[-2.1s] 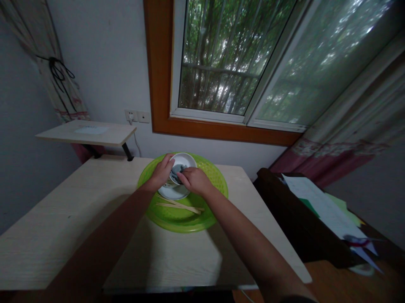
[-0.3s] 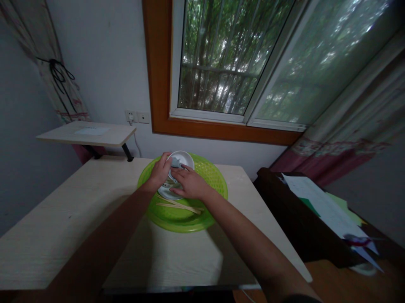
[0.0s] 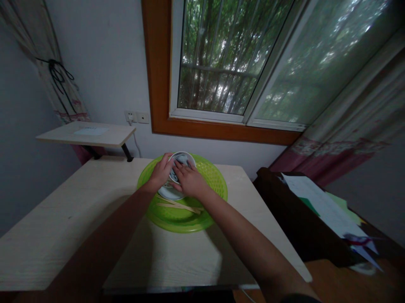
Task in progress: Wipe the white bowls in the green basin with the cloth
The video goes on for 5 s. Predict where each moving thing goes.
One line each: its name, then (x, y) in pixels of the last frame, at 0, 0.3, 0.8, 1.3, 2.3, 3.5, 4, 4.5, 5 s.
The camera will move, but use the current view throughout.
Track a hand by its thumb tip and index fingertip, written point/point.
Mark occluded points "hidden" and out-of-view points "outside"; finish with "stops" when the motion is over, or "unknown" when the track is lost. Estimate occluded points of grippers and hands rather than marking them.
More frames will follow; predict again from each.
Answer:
white bowl with pink flower: (182, 167) (179, 165) (179, 165) (181, 167) (180, 166) (178, 166) (177, 164) (176, 161) (178, 165)
gray-blue cloth: (180, 165) (179, 166) (175, 168) (180, 164) (174, 172) (178, 169) (174, 168) (176, 166) (178, 166)
left hand: (172, 159)/(175, 156) (170, 158)/(172, 154) (169, 158)/(171, 154) (172, 159)/(174, 155) (169, 158)/(172, 155) (169, 158)/(171, 155) (168, 157)/(169, 154) (165, 155)/(166, 153) (168, 157)/(170, 158)
right hand: (172, 185)/(172, 167) (173, 181)/(178, 172) (173, 188)/(171, 173) (171, 186)/(173, 167) (174, 190)/(174, 181) (175, 185)/(180, 180) (173, 187)/(175, 180) (177, 180)/(178, 175) (178, 182)/(179, 166)

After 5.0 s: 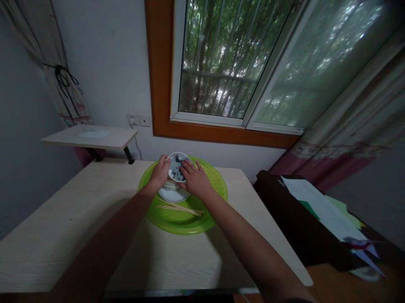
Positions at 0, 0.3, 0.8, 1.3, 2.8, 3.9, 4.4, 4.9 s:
right hand: (179, 184)/(180, 169) (179, 184)/(179, 172) (173, 192)/(177, 185) (172, 190)/(176, 174) (174, 191)/(176, 182) (174, 184)/(176, 174) (173, 189)/(169, 178) (173, 184)/(175, 170)

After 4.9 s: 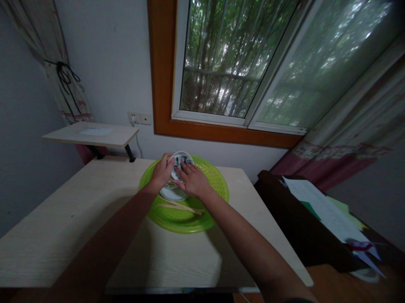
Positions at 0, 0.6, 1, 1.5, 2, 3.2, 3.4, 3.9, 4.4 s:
white bowl with pink flower: (181, 166) (179, 165) (176, 161) (176, 161) (176, 160) (187, 166) stops
gray-blue cloth: (180, 165) (176, 171) (180, 166) (186, 162) (195, 167) (195, 177) (195, 171) (193, 151) (195, 155)
left hand: (173, 159)/(174, 157) (171, 158)/(172, 155) (167, 156)/(168, 153) (167, 155)/(167, 153) (164, 154)/(165, 152) (176, 169)/(179, 155) (174, 168)/(178, 155) (172, 169)/(179, 155) (175, 169)/(180, 160)
right hand: (175, 182)/(176, 169) (180, 185)/(173, 178) (181, 177)/(177, 173) (188, 167)/(188, 163) (196, 165)/(198, 166) (194, 165)/(192, 165) (194, 167)/(193, 162) (197, 168)/(194, 154) (197, 167)/(192, 160)

